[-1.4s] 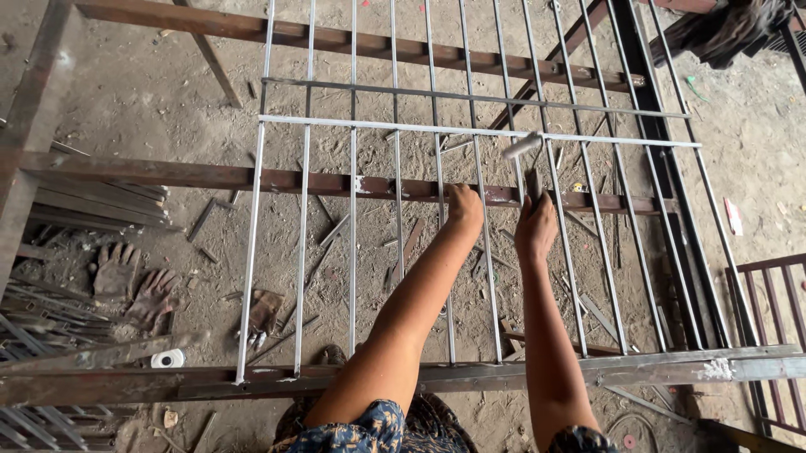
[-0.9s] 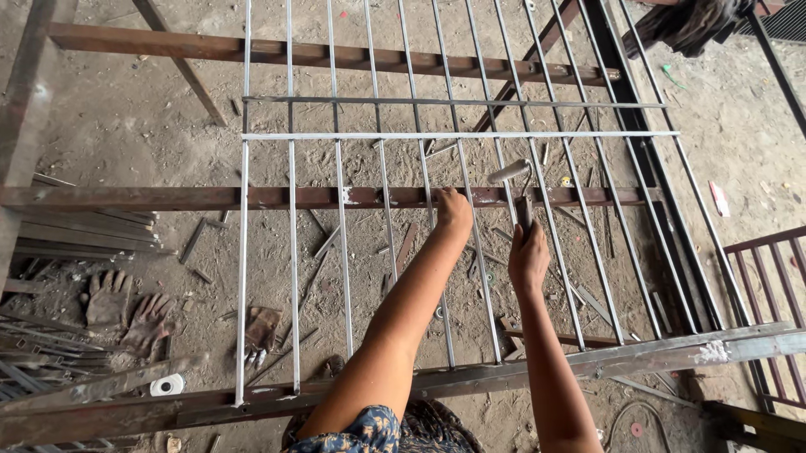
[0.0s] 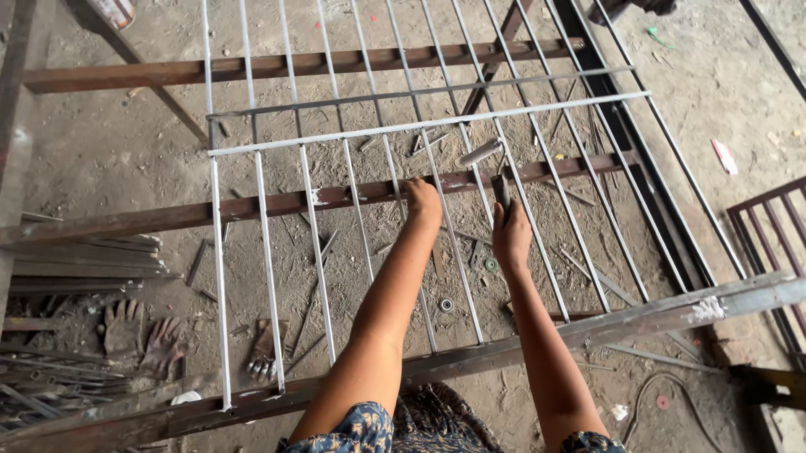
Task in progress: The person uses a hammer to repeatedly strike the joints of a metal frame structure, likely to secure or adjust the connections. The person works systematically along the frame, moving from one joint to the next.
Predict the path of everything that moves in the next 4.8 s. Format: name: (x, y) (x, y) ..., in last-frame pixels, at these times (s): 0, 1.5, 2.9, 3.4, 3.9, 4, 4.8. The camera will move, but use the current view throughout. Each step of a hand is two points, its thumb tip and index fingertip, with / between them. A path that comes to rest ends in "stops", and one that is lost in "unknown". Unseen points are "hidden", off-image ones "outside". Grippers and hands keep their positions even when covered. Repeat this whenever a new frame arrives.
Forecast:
small paint roller with dark handle: (496, 171) (550, 319) (541, 260) (542, 264) (548, 277) (542, 259) (530, 230)
left hand: (427, 203)/(420, 193) (428, 200)/(423, 198) (410, 215)/(399, 207) (413, 217)/(404, 216) stops
right hand: (499, 206)/(505, 207) (573, 354)/(581, 341) (556, 278)/(557, 281) (561, 292)/(560, 292) (569, 311)/(569, 300) (558, 289)/(556, 284) (543, 255)/(544, 255)

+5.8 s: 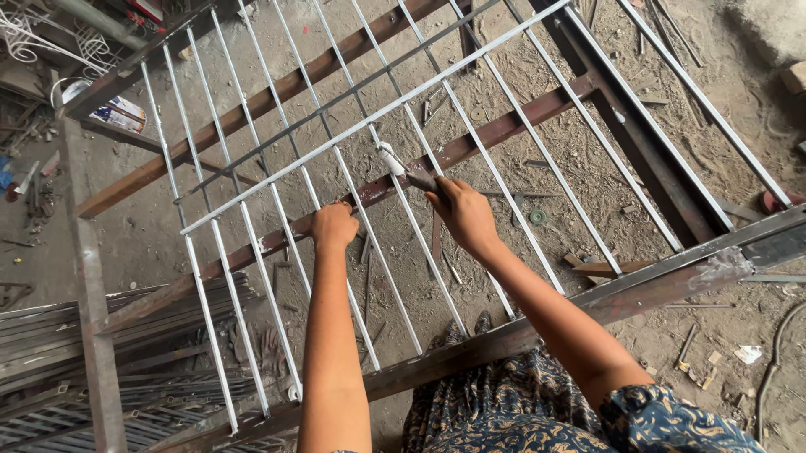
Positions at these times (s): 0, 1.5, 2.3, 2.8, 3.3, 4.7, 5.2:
small paint roller with dark handle: (404, 170) (381, 137) (539, 224) (584, 264) (530, 276) (483, 355) (452, 266)
left hand: (349, 219)/(348, 214) (350, 223)/(353, 215) (365, 220)/(361, 217) (372, 227)/(364, 224) (367, 196)/(368, 198) (375, 198)/(374, 199) (378, 199)/(373, 202)
right hand: (428, 195)/(439, 179) (399, 159)/(409, 142) (583, 266)/(592, 245) (633, 312)/(641, 286) (547, 342)/(558, 319) (479, 408)/(506, 396) (460, 301)/(478, 294)

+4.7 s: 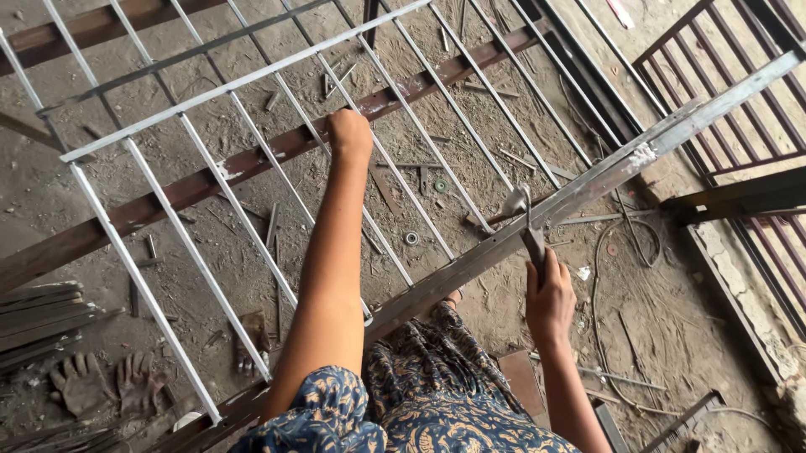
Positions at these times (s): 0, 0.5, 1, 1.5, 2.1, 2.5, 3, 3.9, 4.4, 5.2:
small paint roller with dark handle: (525, 220) (481, 160) (459, 140) (467, 140) (466, 133) (466, 121) (502, 133) (464, 80) (461, 70) (436, 68)
left hand: (356, 129)/(351, 133) (359, 130)/(350, 136) (360, 135)/(351, 134) (361, 133)/(357, 136) (364, 131)/(361, 132) (369, 132)/(366, 137) (371, 139)/(365, 140) (371, 134)/(359, 145) (370, 137)/(361, 143) (371, 141)/(365, 144)
right hand: (530, 264)/(548, 248) (491, 188)/(503, 182) (469, 163)/(482, 162) (484, 164)/(494, 161) (479, 154)/(487, 159) (474, 144)/(484, 150) (521, 173)/(522, 173) (481, 114)/(486, 114) (474, 107)/(480, 107) (450, 100)/(457, 101)

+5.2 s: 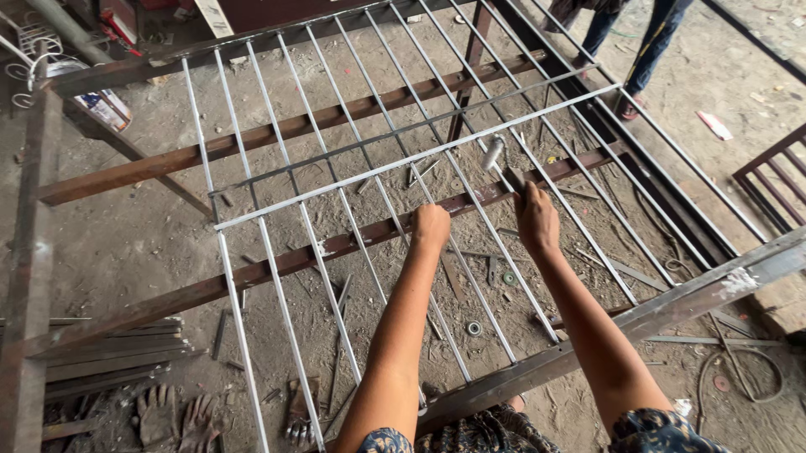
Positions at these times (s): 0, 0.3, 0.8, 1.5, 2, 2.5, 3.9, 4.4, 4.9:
small paint roller with dark handle: (505, 165) (514, 180) (503, 164) (498, 159) (566, 151) (659, 292) (609, 285) (593, 262) (596, 260)
right hand: (517, 194)/(524, 194) (529, 213)/(542, 201) (516, 197)/(527, 192) (510, 188)/(522, 184) (563, 200)/(570, 194) (652, 337)/(661, 328) (590, 315)/(623, 309) (581, 294)/(600, 289) (589, 293)/(606, 289)

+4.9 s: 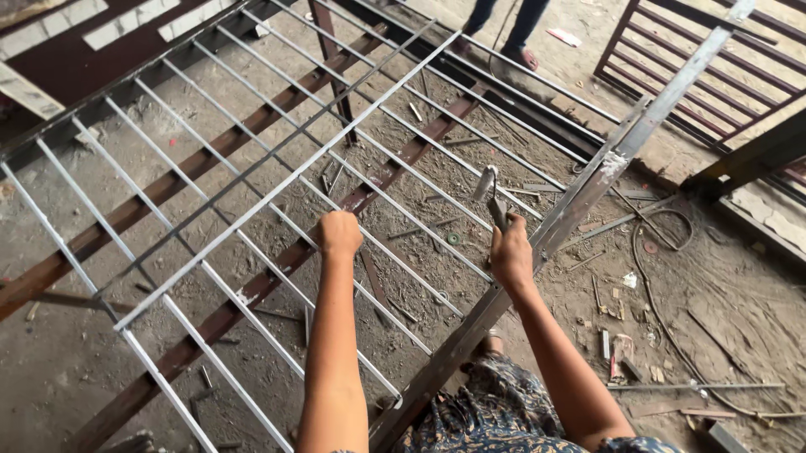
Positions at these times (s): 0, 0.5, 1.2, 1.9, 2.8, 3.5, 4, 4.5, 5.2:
small paint roller with dark handle: (492, 198) (435, 150) (518, 206) (459, 151) (454, 149) (452, 152) (445, 147) (420, 132) (421, 140)
right hand: (497, 229)/(511, 220) (444, 178)/(454, 172) (534, 241)/(544, 230) (476, 183)/(482, 173) (473, 176)/(477, 170) (469, 182)/(476, 173) (461, 177)/(469, 166) (434, 158)/(444, 143) (438, 164)/(449, 152)

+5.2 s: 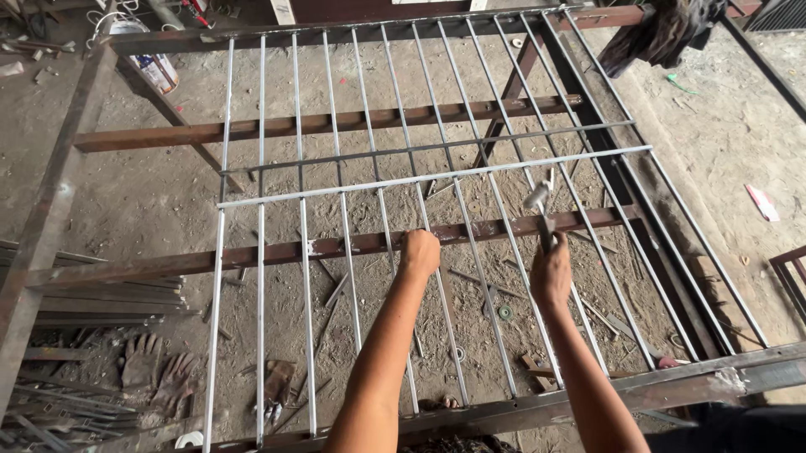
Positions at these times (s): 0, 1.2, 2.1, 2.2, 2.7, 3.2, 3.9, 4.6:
small paint roller with dark handle: (542, 211) (626, 232) (732, 447) (720, 451) outside outside (641, 398) (644, 395)
left hand: (427, 250)/(421, 251) (429, 248)/(426, 246) (427, 256)/(418, 250) (426, 256)/(418, 252) (417, 254)/(407, 248) (415, 264)/(407, 249) (407, 257)/(405, 246) (409, 259)/(407, 249)
right hand: (541, 243)/(559, 238) (606, 285)/(622, 271) outside outside outside outside (621, 435)/(642, 428) (621, 425)/(648, 428)

